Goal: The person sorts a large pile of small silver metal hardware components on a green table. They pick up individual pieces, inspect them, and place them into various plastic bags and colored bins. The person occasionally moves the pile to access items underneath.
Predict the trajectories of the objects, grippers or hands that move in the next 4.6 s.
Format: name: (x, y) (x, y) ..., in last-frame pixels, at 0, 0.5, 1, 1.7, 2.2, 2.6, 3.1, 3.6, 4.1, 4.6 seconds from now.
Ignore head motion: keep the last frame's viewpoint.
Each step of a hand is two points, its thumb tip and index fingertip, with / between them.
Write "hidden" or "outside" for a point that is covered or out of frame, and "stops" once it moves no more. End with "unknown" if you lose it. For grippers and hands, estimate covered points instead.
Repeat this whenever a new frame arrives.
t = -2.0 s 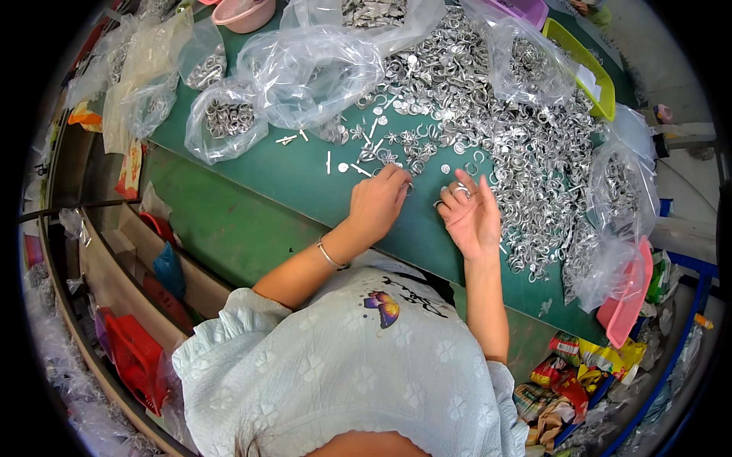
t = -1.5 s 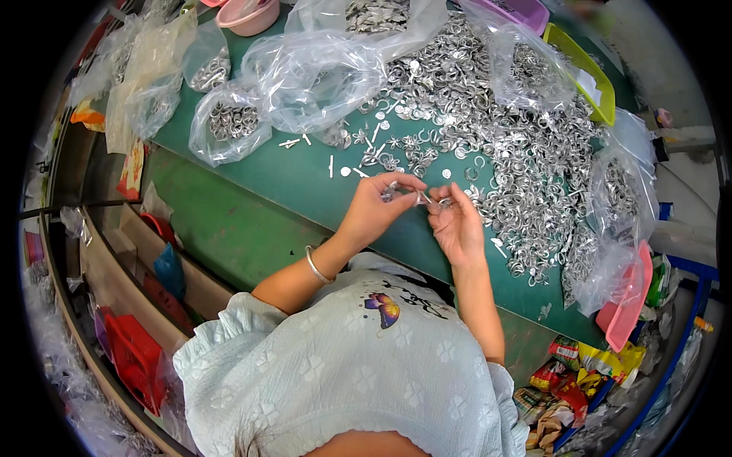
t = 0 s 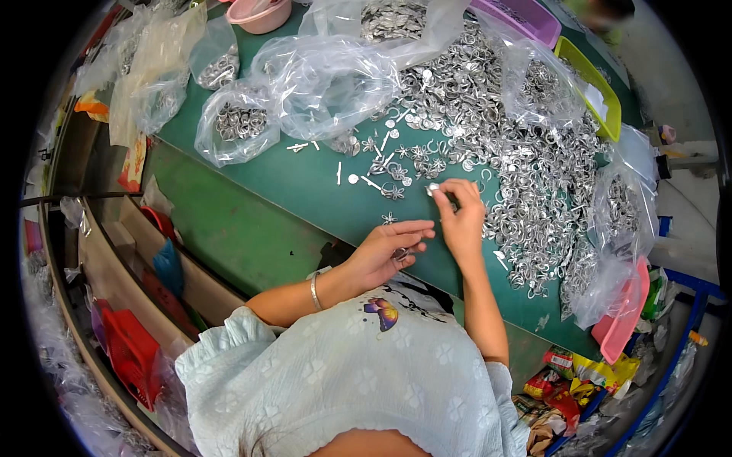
bunch of silver rings: (400, 254) (405, 224) (403, 238) (425, 215) (418, 212) (420, 211) (421, 219) (428, 221) (399, 202) (369, 184)
left hand: (418, 227)/(428, 222) (430, 227)/(437, 198) (422, 222)/(431, 219) (447, 222)/(444, 191) (436, 210)/(437, 202) (441, 216)/(442, 202) (437, 229)/(437, 213) (436, 228)/(433, 218) (421, 212)/(415, 198) (383, 179)/(379, 170)
right hand: (437, 191)/(439, 190) (442, 217)/(438, 219) (462, 177)/(465, 170) (466, 191)/(459, 191) (452, 211)/(454, 209) (459, 211)/(457, 211) (454, 216)/(459, 222) (449, 226)/(456, 229) (444, 144)/(450, 142) (429, 165)/(409, 162)

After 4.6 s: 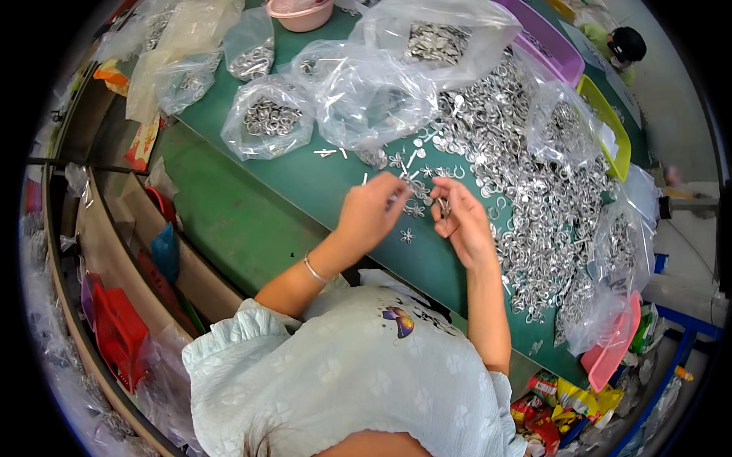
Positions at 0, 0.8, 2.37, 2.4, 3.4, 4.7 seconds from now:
crumpled clear plastic bag: (373, 101) (405, 103) (418, 116) (418, 116) (419, 118) (375, 119)
bunch of silver rings: (393, 199) (364, 207) (444, 203) (446, 200) hidden hidden
left hand: (407, 195)/(405, 186) (382, 200)/(382, 190) (426, 217)/(415, 167) (420, 202)/(410, 155) (396, 144)/(366, 105) (384, 198)/(388, 184)
right hand: (454, 188)/(434, 182) (365, 106)/(356, 102) (460, 190)/(452, 185) (463, 189)/(453, 184) (414, 157)/(446, 130) (467, 228)/(471, 221)

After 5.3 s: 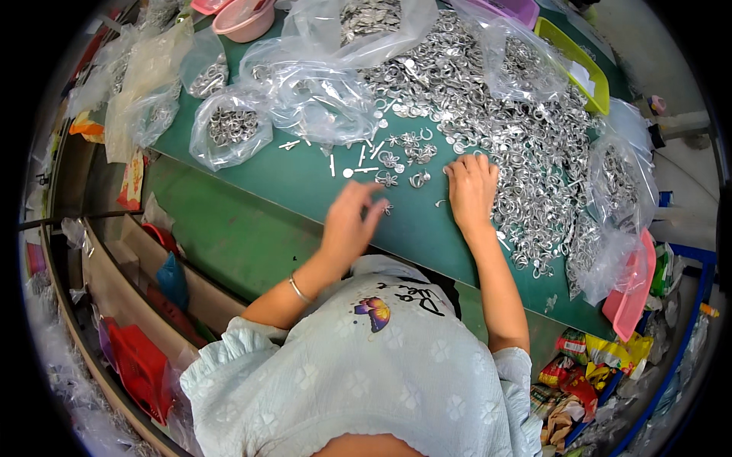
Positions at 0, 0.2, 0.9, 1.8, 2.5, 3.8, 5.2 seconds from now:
handful of flat silver discs: hidden hidden (428, 247) hidden (441, 296) hidden (447, 297)
left hand: (385, 206)/(381, 192) (351, 182)/(343, 170) (439, 225)/(448, 231) (433, 275)/(449, 268) (457, 285)/(468, 288) (470, 253)/(478, 256) (461, 296)/(475, 292)
right hand: (447, 171)/(452, 167) (446, 175)/(451, 169) (457, 251)/(463, 240) (433, 164)/(450, 144) (492, 273)/(498, 264) (548, 200)/(557, 195) (533, 235)/(551, 219)

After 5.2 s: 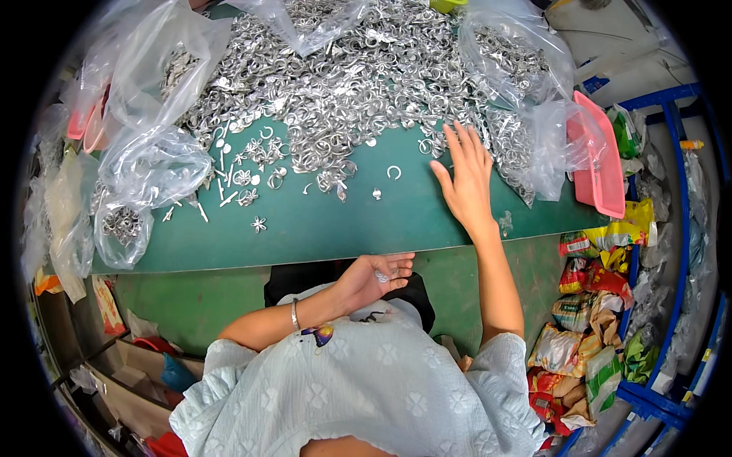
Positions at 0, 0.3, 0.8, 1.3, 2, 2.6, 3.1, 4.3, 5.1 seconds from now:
handful of flat silver discs: (382, 276) (382, 276) (383, 285) (390, 272) (389, 274) (390, 273) (387, 278) (332, 280) (320, 295)
left hand: (395, 268)/(411, 256) (387, 247)/(405, 267) (400, 263)/(416, 266) (397, 249)/(417, 258) (402, 255)/(421, 259) (399, 248)/(422, 256) (397, 263)/(407, 262) (348, 252)/(365, 235) (326, 267)/(350, 270)
right hand: (439, 164)/(448, 136) (444, 183)/(438, 174) (430, 167)/(438, 144) (414, 182)/(435, 148) (422, 164)/(426, 140) (414, 227)/(418, 186) (368, 250)/(358, 219) (382, 147)/(372, 134) (360, 280)/(346, 244)

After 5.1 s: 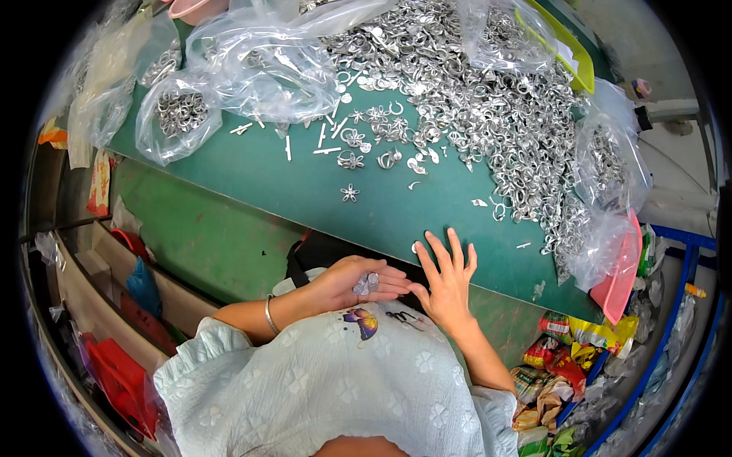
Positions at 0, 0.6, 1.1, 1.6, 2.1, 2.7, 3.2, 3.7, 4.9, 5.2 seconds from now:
handful of flat silver discs: (366, 283) (365, 280) (373, 277) (379, 278) (380, 276) (382, 286) (375, 270) (370, 253) (363, 240) (364, 249)
left hand: (386, 260)/(403, 272) (381, 266)/(399, 264) (386, 254)/(408, 266) (394, 256)/(413, 266) (396, 257)/(415, 266) (403, 282)/(419, 280) (393, 259)/(413, 258) (386, 239)/(408, 227) (381, 215)/(399, 205) (387, 222)/(406, 209)
right hand: (409, 285)/(416, 249) (432, 209)/(444, 179) (420, 246)/(429, 216) (431, 234)/(448, 205) (445, 234)/(448, 223) (422, 155)/(435, 117) (488, 147)/(501, 130) (447, 169)/(448, 152) (471, 180)/(480, 161) (415, 174)/(416, 143)

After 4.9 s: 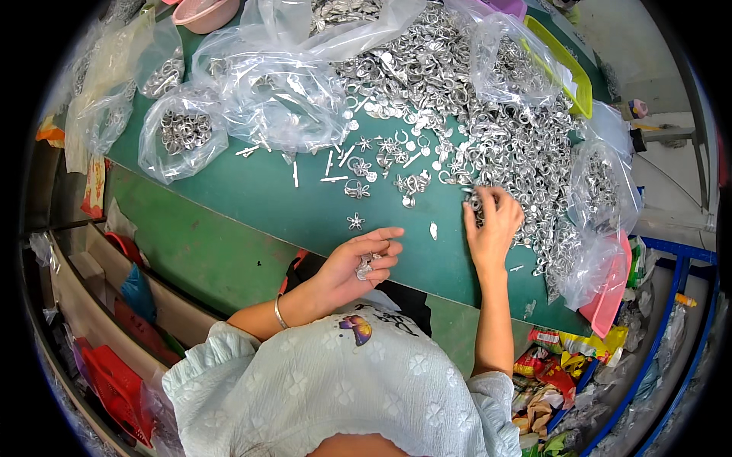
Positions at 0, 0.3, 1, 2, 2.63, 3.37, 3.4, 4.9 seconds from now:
handful of flat silver discs: (366, 266) (367, 274) (364, 275) (348, 294) (351, 287) (352, 300) (351, 302) (357, 262)
left hand: (385, 242)/(401, 233) (390, 250)/(407, 237) (386, 251)/(402, 239) (362, 270)/(385, 281) (362, 263)/(385, 271) (373, 288)/(388, 287) (374, 289)/(389, 288) (367, 235)/(390, 224)
right hand: (469, 208)/(479, 190) (416, 202)/(419, 174) (458, 176)/(461, 163) (384, 295)/(384, 262) (374, 235)/(380, 185) (444, 197)/(462, 170) (451, 197)/(469, 173) (403, 180)/(407, 159)

